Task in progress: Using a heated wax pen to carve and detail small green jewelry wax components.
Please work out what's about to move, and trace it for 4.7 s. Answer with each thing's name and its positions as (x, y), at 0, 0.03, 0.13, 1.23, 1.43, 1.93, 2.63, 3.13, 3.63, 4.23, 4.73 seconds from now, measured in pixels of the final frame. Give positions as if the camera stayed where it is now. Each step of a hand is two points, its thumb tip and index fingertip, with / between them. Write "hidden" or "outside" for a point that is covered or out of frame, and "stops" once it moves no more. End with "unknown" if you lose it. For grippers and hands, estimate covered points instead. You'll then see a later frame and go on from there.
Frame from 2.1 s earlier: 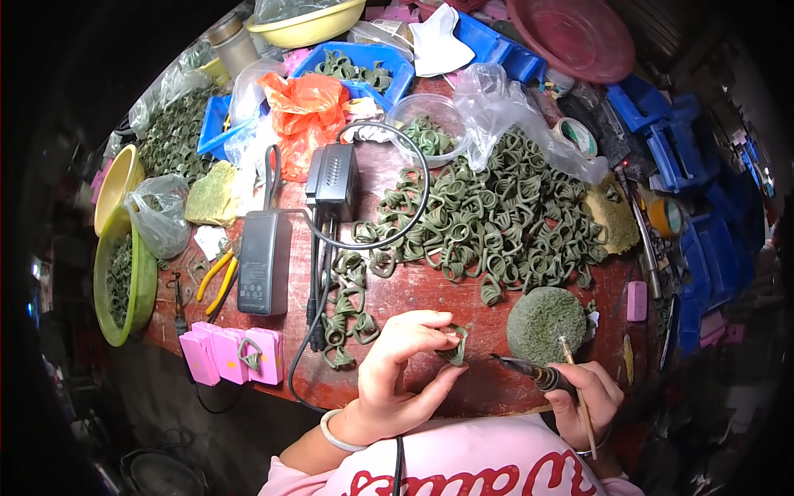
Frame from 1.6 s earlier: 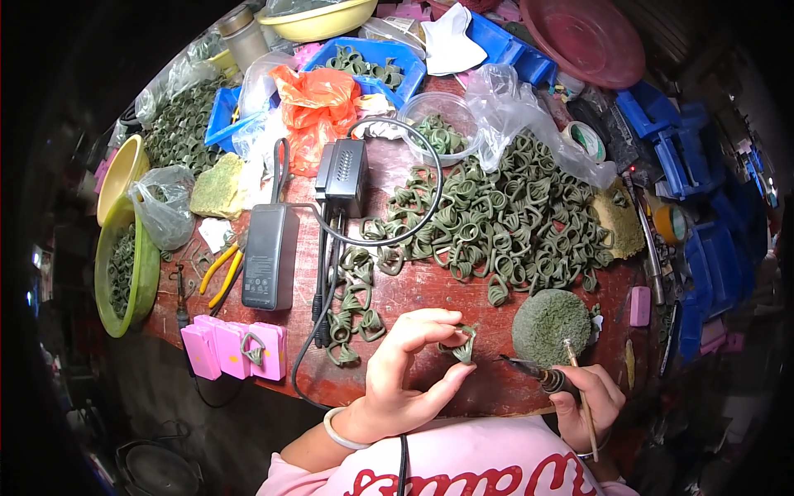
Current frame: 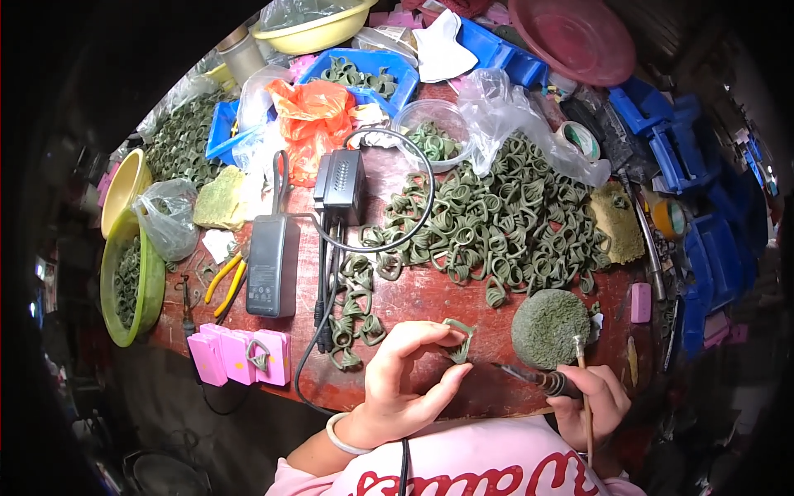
black heated wax pen: (552, 383) (552, 381) (550, 379) (537, 378) (537, 378) (569, 386) (552, 378) (551, 373) stops
green wax ring: (458, 342) (459, 344) (459, 346) (456, 348) (457, 348) (445, 342) (429, 357) (418, 366) stops
green wax ring: hidden hidden hidden hidden hidden hidden (457, 356) (459, 357) (454, 346) (455, 327) (453, 333)
left hand: (462, 372)/(444, 330) (463, 372)/(444, 329) (464, 372)/(442, 326) (468, 375)/(438, 323) (467, 375)/(440, 323) (452, 369)/(424, 311) (447, 367)/(445, 353) (460, 372)/(459, 360) (455, 365)/(458, 345) (452, 357)/(452, 344) (454, 361)/(454, 350)

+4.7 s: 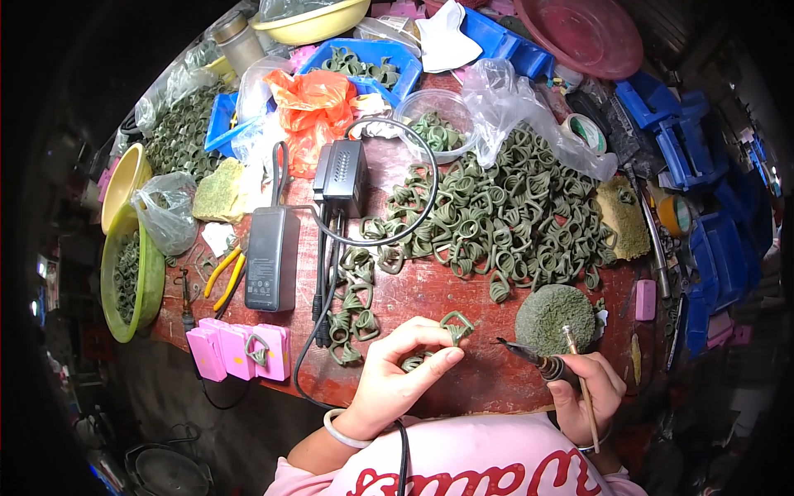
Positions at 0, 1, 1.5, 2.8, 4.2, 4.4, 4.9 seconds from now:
black heated wax pen: (551, 367) (580, 389) (580, 386) (574, 346) (541, 377) (541, 376) (556, 371)
wooden-handled needle tool: (583, 387) (576, 372) (577, 371) (601, 375) (578, 396) (577, 396) (586, 390)
green wax ring: (413, 362) (425, 377) stops
green wax ring: (455, 329) (477, 343) stops
left hand: (456, 357)/(456, 346) (476, 378)/(474, 364) stops
right hand: (542, 383)/(561, 356) (522, 383)/(531, 364) (521, 377)/(534, 360) (577, 365)/(593, 345) (539, 392)/(552, 366) (540, 391)/(553, 366) (551, 385)/(565, 361)

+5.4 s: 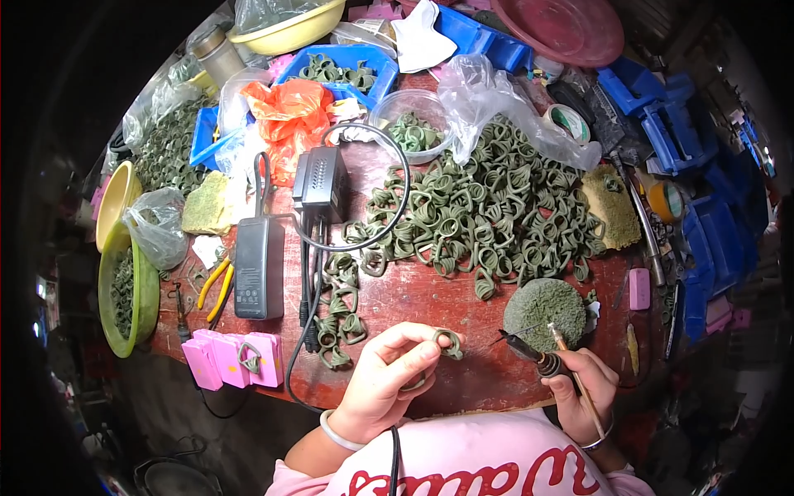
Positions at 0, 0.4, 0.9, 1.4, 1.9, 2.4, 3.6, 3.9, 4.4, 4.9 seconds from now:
black heated wax pen: (548, 363) (545, 362) (542, 366) (529, 370) (526, 371) hidden (544, 363) (545, 362) (550, 347) (505, 313)
wooden-handled needle tool: (578, 382) (576, 380) (573, 380) (567, 386) (564, 386) hidden (576, 380) (577, 379) (581, 367) (541, 336)
green wax ring: (413, 381) (412, 376) (399, 366) (402, 378) hidden hidden hidden hidden hidden hidden
green wax ring: (448, 343) (442, 352) (451, 343) (453, 340) (453, 340) (453, 340) (427, 261) (427, 257) (421, 310) (450, 357)
green wax ring: hidden hidden hidden hidden hidden hidden (445, 263) (445, 262) (450, 296) (478, 353)
left hand: (428, 345)/(435, 343) (418, 332)/(423, 348) (452, 363)/(447, 348) (454, 366)/(449, 352) (455, 367)/(453, 355) (456, 369)/(454, 356) (445, 285)/(427, 259) (443, 279)/(429, 256) (429, 321)/(427, 312) (462, 374)/(460, 361)
right hand: (544, 379)/(554, 354) (541, 376)/(552, 353) (537, 378)/(549, 354) (528, 385)/(541, 360) (523, 386)/(537, 360) unknown

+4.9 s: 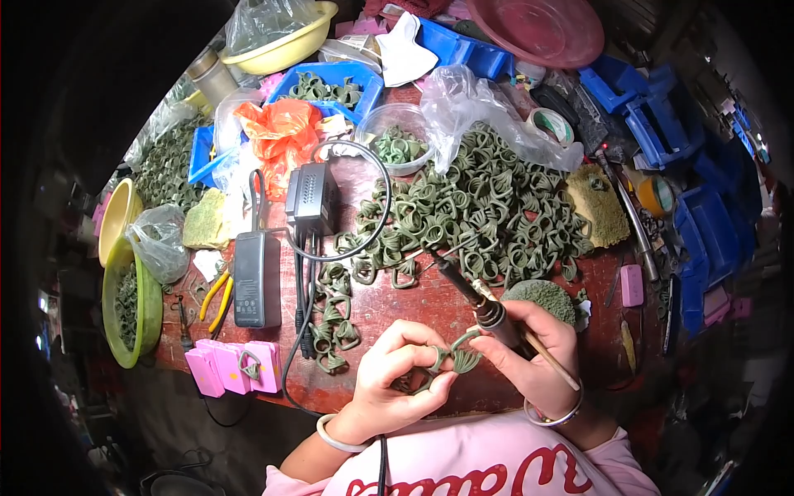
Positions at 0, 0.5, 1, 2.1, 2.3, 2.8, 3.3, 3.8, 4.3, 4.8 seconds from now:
black heated wax pen: (489, 314) (505, 331) (483, 374) (500, 351) (504, 345) (514, 365) (512, 365) (559, 336) (564, 335) (554, 367)
wooden-handled needle tool: (526, 335) (535, 346) (521, 368) (532, 358) (538, 357) (551, 378) (552, 378) (587, 361) (590, 362) (585, 382)
green wax ring: hidden (414, 364) (414, 362) (407, 367) (399, 367) (393, 373) (394, 373) (398, 365) (407, 370) (409, 372)
green wax ring: (438, 358) (443, 338) (434, 331) (425, 338) (417, 333) (410, 339) (411, 341) (404, 331) (416, 335) (420, 336)
green wax ring: (464, 353) (463, 351) (453, 348) (456, 359) (449, 354) (439, 343) (440, 345) (438, 349) (447, 352) (452, 350)
left hand: (451, 374)/(447, 362) (461, 373)/(460, 341) (447, 365)/(450, 323) (453, 379)/(447, 339) (452, 374)/(443, 341) (439, 362)/(434, 342) (440, 363)/(435, 341) (441, 367)/(427, 334) (452, 374)/(442, 341) (456, 372)/(448, 342)
right hand: (474, 345)/(486, 310) (478, 356)/(494, 327) (482, 368)/(481, 355) (478, 369)/(492, 345) (485, 365)/(500, 340) (507, 384)/(525, 354) (507, 382)/(524, 355) (556, 352)/(575, 335) (561, 348)/(581, 336) (542, 380)/(567, 359)

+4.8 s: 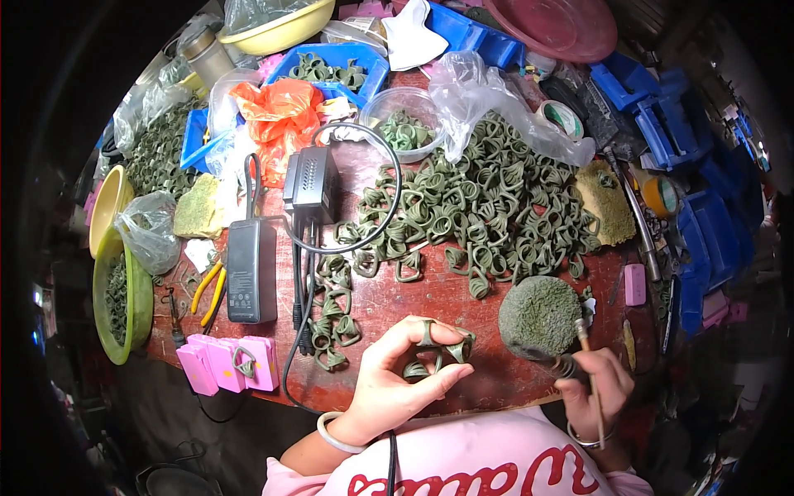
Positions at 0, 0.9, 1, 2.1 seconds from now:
black heated wax pen: (562, 366) (533, 375) stops
wooden-handled needle tool: (593, 382) (570, 387) stops
right hand: (551, 380)/(574, 358) (523, 391)/(546, 368) stops

